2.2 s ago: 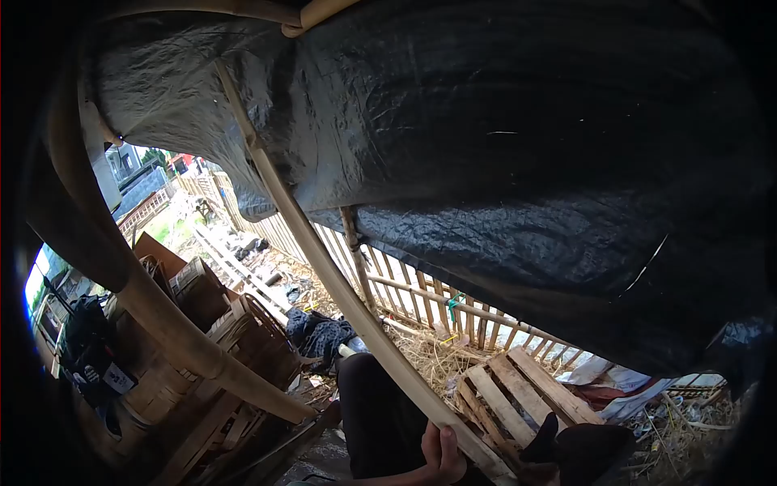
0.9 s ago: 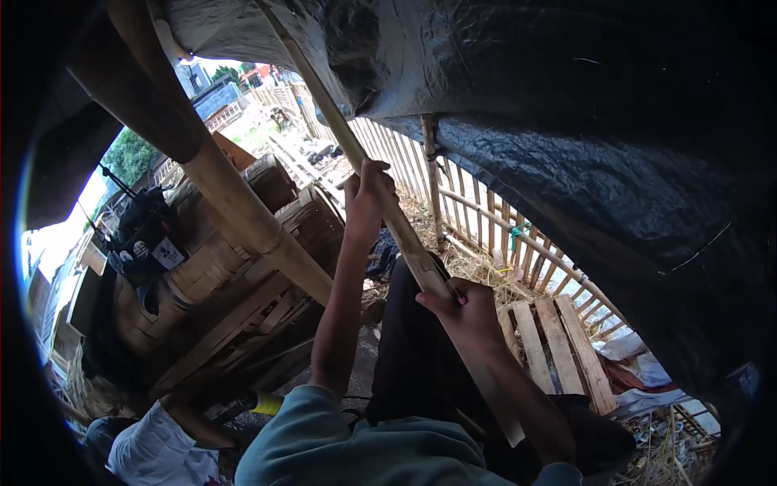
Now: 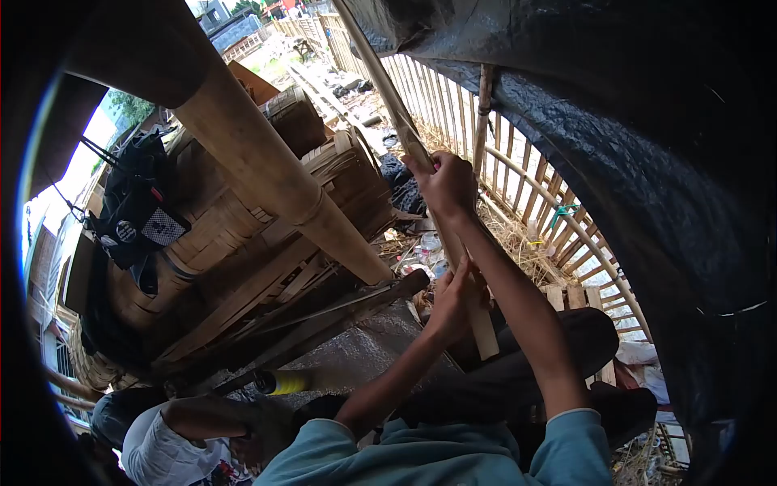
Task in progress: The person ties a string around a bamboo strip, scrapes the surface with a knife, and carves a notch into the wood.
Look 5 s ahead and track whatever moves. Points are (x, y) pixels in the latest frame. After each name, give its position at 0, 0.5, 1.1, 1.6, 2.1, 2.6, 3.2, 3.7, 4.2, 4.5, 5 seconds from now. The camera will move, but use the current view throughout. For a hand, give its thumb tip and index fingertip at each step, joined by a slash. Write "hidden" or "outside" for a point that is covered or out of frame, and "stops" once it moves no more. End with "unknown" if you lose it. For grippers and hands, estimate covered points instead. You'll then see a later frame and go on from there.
long bamboo strip: (407, 131) (350, 177) (341, 222) (368, 263) (379, 236) (392, 227) (397, 227) (404, 231) stops
small knife with pink handle: (422, 153) (451, 174) (372, 192) (381, 223) (419, 273) (410, 262) (422, 260) (411, 263) (412, 261) (415, 257) (424, 235)
left hand: (459, 256)/(475, 271) (379, 291)/(380, 317) (369, 381)/(370, 397) (354, 341)/(372, 333) (372, 263)/(392, 271) (382, 256)/(400, 265) (386, 258)/(406, 269) (393, 260)/(412, 272) stops
right hand: (403, 164)/(427, 175) (435, 196)/(454, 191) (348, 204)/(355, 203) (366, 236)/(374, 246) (420, 273)/(437, 269) (406, 266)/(430, 260) (421, 263)/(442, 259) (410, 263)/(434, 260) (409, 261)/(433, 257) (410, 259)/(435, 258) (422, 232)/(433, 252)

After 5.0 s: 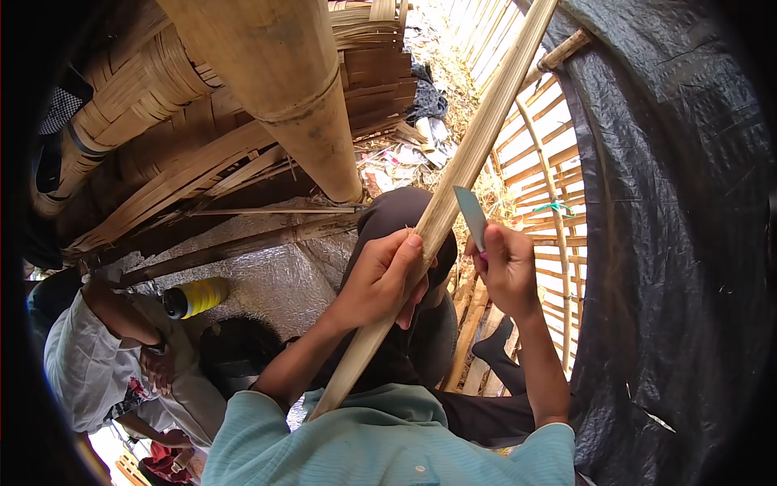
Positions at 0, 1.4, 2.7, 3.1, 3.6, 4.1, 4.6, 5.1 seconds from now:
long bamboo strip: (452, 192) (446, 195) (445, 198) (451, 180) (429, 143) (531, 172) (629, 249) (570, 238)
small knife with pink handle: (476, 226) (440, 245) (459, 217) (502, 239) (534, 319) (569, 365) (535, 420) hidden
left hand: (416, 235)/(431, 266) (387, 221)/(429, 260) (397, 226)/(431, 261) (442, 269)/(426, 264) (443, 164)/(422, 172) (551, 169)/(537, 174) (626, 289)/(609, 295) (598, 209)/(600, 241)
right hand: (483, 229)/(472, 254) (455, 241)/(464, 253) (465, 231)/(476, 242) (512, 250)/(508, 256) (520, 333)/(532, 320) (549, 396)/(564, 354) (524, 425)/(544, 418) (453, 450)/(474, 450)

